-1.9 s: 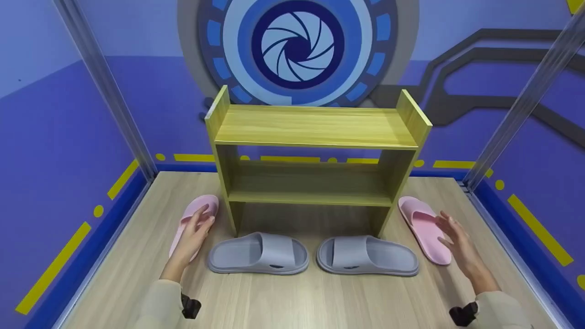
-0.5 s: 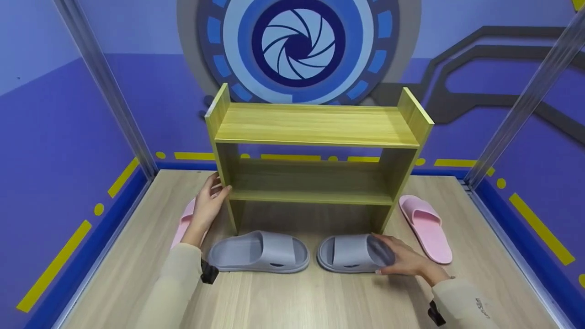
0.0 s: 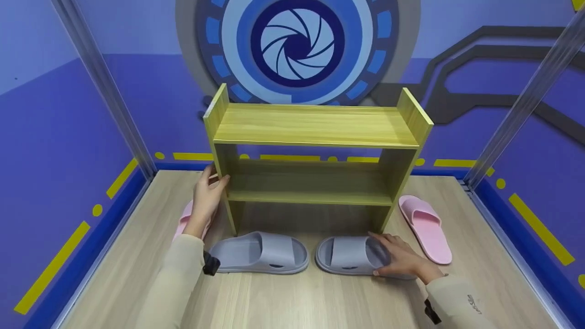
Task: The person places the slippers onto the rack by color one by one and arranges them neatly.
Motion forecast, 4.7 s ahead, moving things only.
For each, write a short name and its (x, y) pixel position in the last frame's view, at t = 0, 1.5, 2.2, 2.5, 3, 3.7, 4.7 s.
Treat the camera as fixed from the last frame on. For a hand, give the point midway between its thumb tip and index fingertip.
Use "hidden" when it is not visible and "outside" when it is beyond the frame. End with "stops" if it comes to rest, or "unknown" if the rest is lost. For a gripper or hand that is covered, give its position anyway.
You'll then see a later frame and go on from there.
gray slipper: (366, 256) (372, 242) (372, 234) (372, 222) (371, 200) (373, 147) (371, 129)
right hand: (374, 255) (378, 238) (378, 231) (376, 220) (377, 198) (382, 145) (380, 126)

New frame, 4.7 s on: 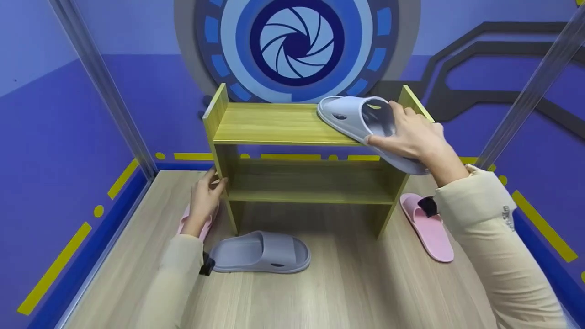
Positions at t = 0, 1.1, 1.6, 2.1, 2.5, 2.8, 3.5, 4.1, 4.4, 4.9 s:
gray slipper: (371, 128) (351, 128) stops
left hand: (230, 177) (230, 177) (230, 177) (230, 177) (230, 177) (230, 176) (230, 177) (233, 188) (239, 217) (260, 242)
right hand: (381, 124) (356, 123) (351, 120) (351, 118) (385, 97) (426, 103) (401, 171) stops

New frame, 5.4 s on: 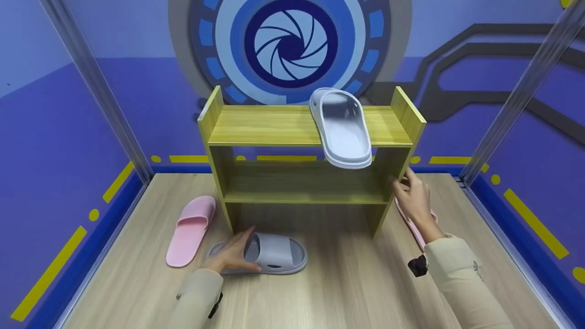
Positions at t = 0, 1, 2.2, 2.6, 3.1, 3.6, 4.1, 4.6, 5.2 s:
gray slipper: (256, 254) (262, 250) (268, 222) (261, 211) (252, 193) (246, 175) (247, 160) (249, 142) (251, 138)
left hand: (260, 250) (265, 250) (271, 219) (265, 208) (254, 189) (247, 172) (245, 155) (249, 138) (253, 130)

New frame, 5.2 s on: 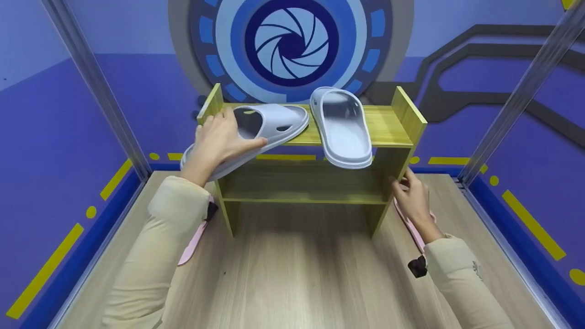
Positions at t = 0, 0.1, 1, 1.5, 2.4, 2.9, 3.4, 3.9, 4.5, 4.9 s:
gray slipper: (251, 136) (254, 137) (270, 132) (274, 129) (273, 130) (270, 130) (273, 128) stops
left hand: (252, 129) (251, 130) (267, 127) (273, 124) (269, 133) (262, 154) (266, 155) (270, 152) (223, 140) (196, 168)

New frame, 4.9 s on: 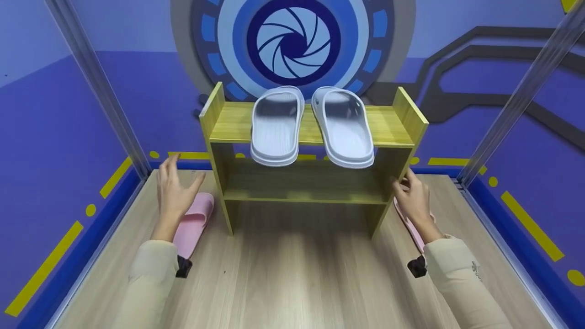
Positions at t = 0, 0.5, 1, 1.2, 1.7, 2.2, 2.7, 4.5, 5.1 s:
pink slipper: (191, 227) (191, 227) (191, 227) (191, 227) (191, 226) (191, 226) (192, 225) hidden (211, 253)
left hand: (197, 167) (190, 210) (191, 233) (190, 236) (191, 240) stops

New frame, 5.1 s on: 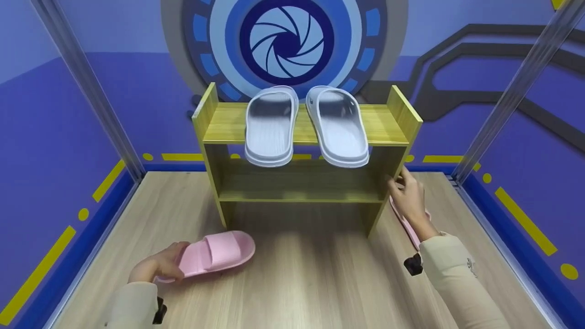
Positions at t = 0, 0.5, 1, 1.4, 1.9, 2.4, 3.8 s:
pink slipper: (206, 256) (227, 250) (240, 231) (244, 216) (250, 201) (252, 191) (262, 190)
left hand: (189, 265) (211, 258) (221, 241) (225, 228) (231, 216) (237, 209) (255, 217)

